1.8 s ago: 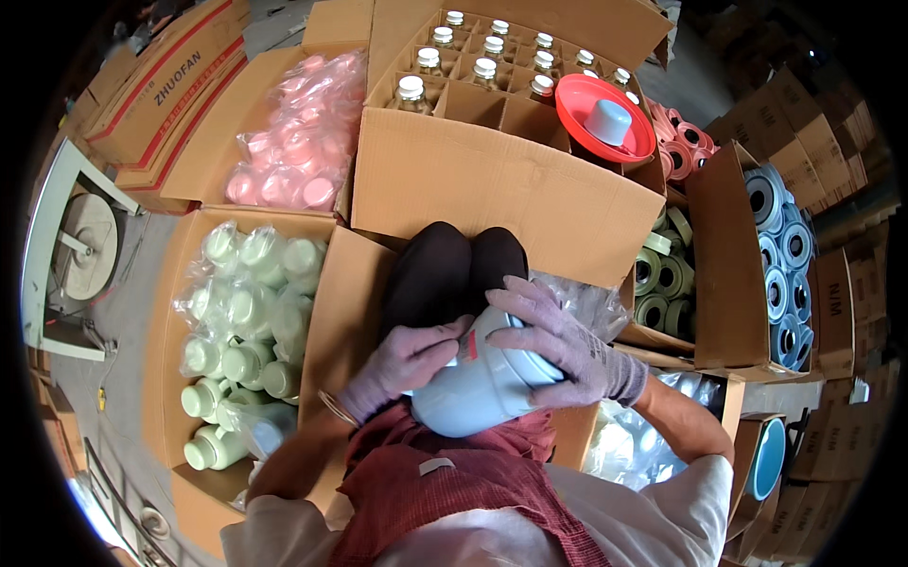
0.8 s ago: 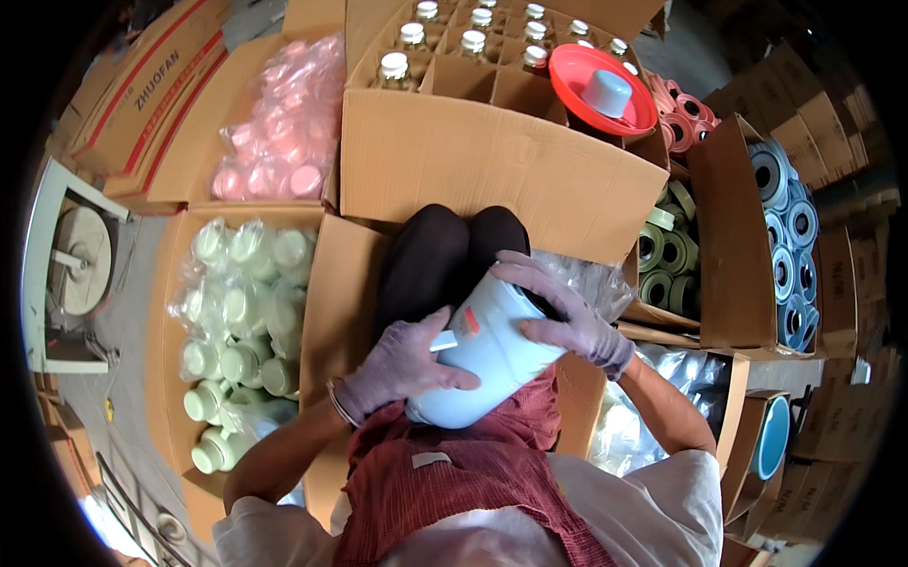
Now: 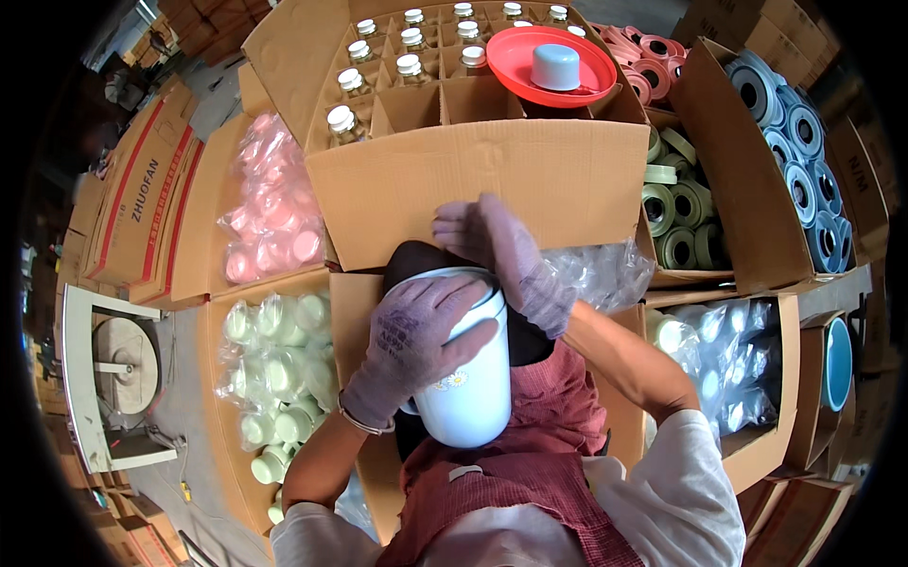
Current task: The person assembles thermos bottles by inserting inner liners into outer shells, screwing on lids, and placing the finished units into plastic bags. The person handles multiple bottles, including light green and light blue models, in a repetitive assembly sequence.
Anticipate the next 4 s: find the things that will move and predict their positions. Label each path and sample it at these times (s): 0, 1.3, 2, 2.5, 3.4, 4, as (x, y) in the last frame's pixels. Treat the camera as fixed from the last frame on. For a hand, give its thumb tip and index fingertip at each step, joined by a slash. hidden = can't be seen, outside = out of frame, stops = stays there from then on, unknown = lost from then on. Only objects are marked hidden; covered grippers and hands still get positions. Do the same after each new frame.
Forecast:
light blue thermos: (460, 366) (459, 343) (484, 349) (367, 253) (504, 320) (494, 371)
light blue cup lid: (555, 67) (555, 67) (555, 67) (515, 61) (509, 189) (485, 283)
left hand: (475, 329)/(470, 281) (484, 309)/(490, 303) (431, 367)/(430, 344) (343, 290)/(346, 293) (429, 315)/(446, 269) (451, 355)/(446, 324)
right hand: (484, 198)/(442, 224) (501, 348)/(431, 273) (522, 300)/(491, 255) (520, 88)/(521, 32) (525, 176)/(484, 176) (467, 292)/(453, 273)

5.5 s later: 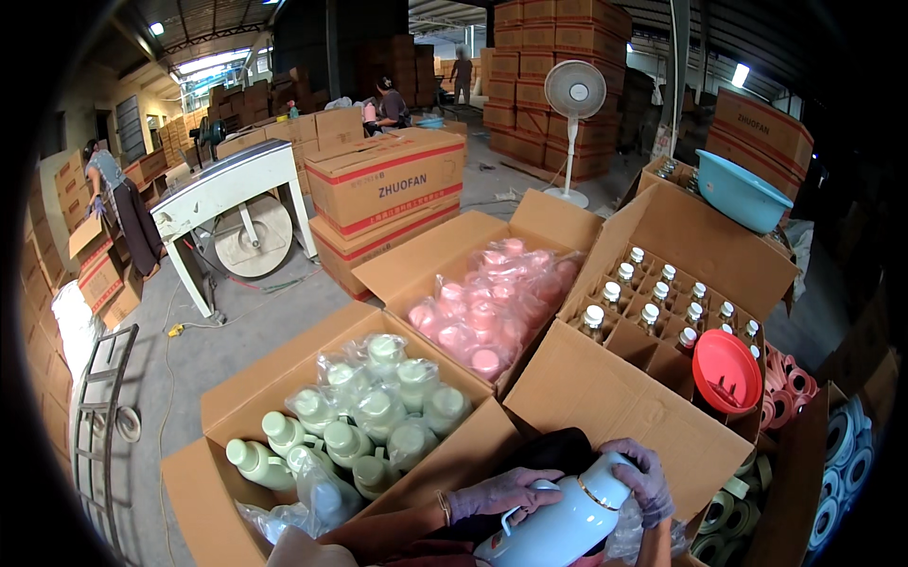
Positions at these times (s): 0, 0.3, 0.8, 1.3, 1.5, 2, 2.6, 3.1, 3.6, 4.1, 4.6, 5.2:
light blue thermos: (559, 524) (562, 524) (561, 527) (562, 525) (563, 524) (555, 520) (558, 519) (548, 535) (534, 527) (562, 499) (566, 518) (566, 518)
light blue cup lid: (609, 478) (610, 478) (606, 481) (606, 481) (609, 477) (590, 470) (592, 471) (599, 479) stops
clear plastic bag: (311, 407) (311, 407) (311, 407) (311, 407) (311, 407) (311, 407) (311, 407) (311, 407) (311, 407) (315, 406) (482, 434) (601, 356)
left hand: (558, 495)/(565, 478) (559, 493)/(567, 476) (552, 494)/(560, 480) (560, 494)/(558, 491) (560, 491)/(560, 487) (544, 482)/(544, 494) (544, 485)/(549, 483) (555, 500)/(558, 484) (364, 413)/(351, 397) (291, 398)/(292, 400) (535, 346)/(550, 337) (557, 379)/(557, 327)
right hand: (615, 472)/(606, 453) (619, 468)/(608, 453) (607, 473)/(598, 461) (610, 470)/(602, 458) (614, 466)/(605, 452) (593, 453)/(585, 447) (594, 453)/(586, 448) (602, 459)/(598, 452) (607, 444)/(601, 441) (616, 450)/(610, 443) (544, 383)/(540, 370) (672, 319)/(665, 326)

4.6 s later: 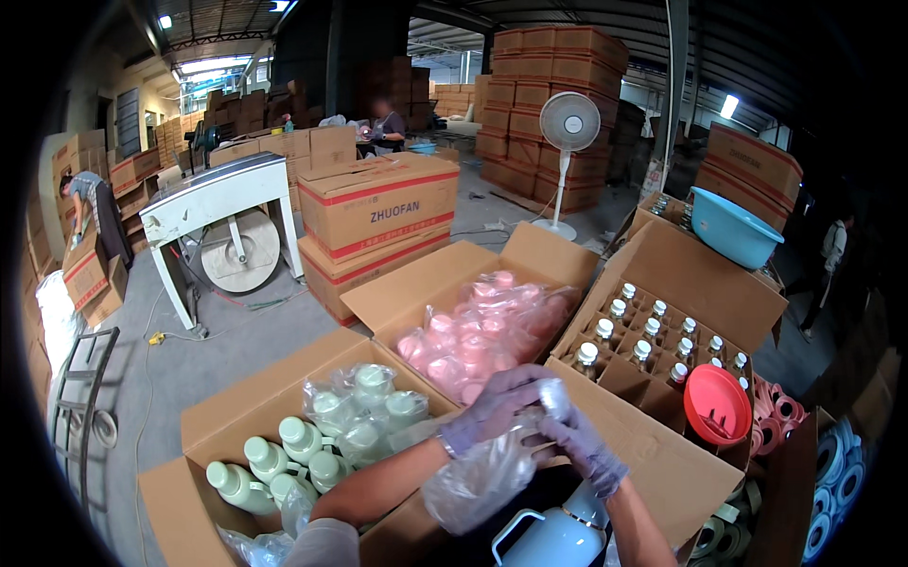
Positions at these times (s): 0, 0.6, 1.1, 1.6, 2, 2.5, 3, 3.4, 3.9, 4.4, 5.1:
light blue thermos: (560, 541) (560, 541) (560, 541) (560, 541) (560, 541) (546, 556) (387, 549) (224, 499) (245, 514) stops
light blue cup lid: (589, 503) (589, 503) (589, 503) (589, 503) (589, 503) (592, 503) (311, 498) (194, 458) (235, 509) stops
clear plastic bag: (482, 475) (598, 395) (631, 389) (607, 422) (608, 495) (548, 545) (356, 540) (213, 491) (239, 508) stops
light green thermos shell: (245, 492) (245, 492) (245, 492) (245, 492) (245, 492) (245, 492) (245, 492) (244, 487) (242, 481) (218, 483) (547, 423)
light green cup lid: (221, 476) (221, 476) (221, 476) (221, 476) (221, 476) (221, 476) (221, 476) (215, 475) (207, 474) (201, 473) (515, 521)
left hand: (535, 388)/(549, 379) (555, 419)/(553, 367) (610, 429)/(615, 416) (555, 426)/(564, 422) (516, 519)/(528, 505) (489, 530)/(497, 522) (343, 551)/(356, 543) (216, 512)/(206, 498) (227, 457)/(224, 458) (243, 480)/(238, 470) (462, 460)/(471, 455)
right hand: (542, 424)/(536, 410) (665, 358)/(657, 365) (585, 445)/(609, 413) (628, 474)/(637, 471) outside outside (502, 562)/(499, 563) (474, 552)/(466, 548) (482, 554)/(475, 549) (463, 553)/(460, 545) (549, 520)/(501, 498)

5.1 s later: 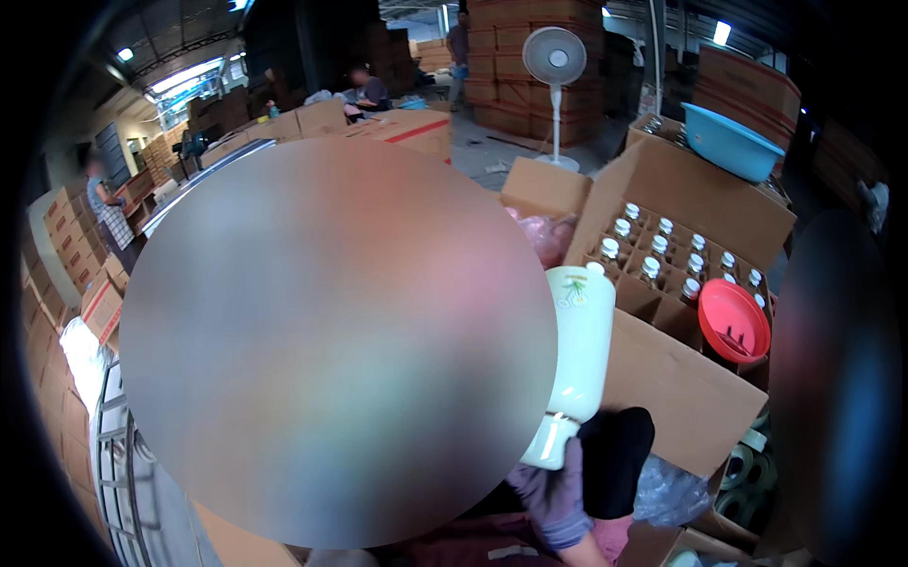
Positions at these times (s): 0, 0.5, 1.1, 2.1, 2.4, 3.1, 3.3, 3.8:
light green thermos shell: (576, 344) (569, 447) (595, 449) (586, 454) (578, 457) (555, 419) (599, 398) (620, 392)
light green cup lid: (546, 444) (758, 357) (750, 305) stops
silver glass liner with white cap: (594, 271) (594, 271) (612, 281) (614, 339) (612, 409) (618, 415) (653, 393) (671, 379)
left hand: (496, 387)/(505, 383) (530, 475)/(556, 484) (569, 431)/(567, 388) (594, 283)/(609, 278) (613, 405)/(620, 375) (575, 429)/(597, 414) (607, 399)/(625, 385) (589, 406)/(593, 396)
right hand: (578, 440)/(533, 422) (744, 369)/(777, 343) (601, 299)/(609, 274) (654, 413)/(670, 378) (615, 505)/(643, 465) (598, 460)/(611, 382) (627, 423)/(660, 344) (655, 374)/(676, 325)

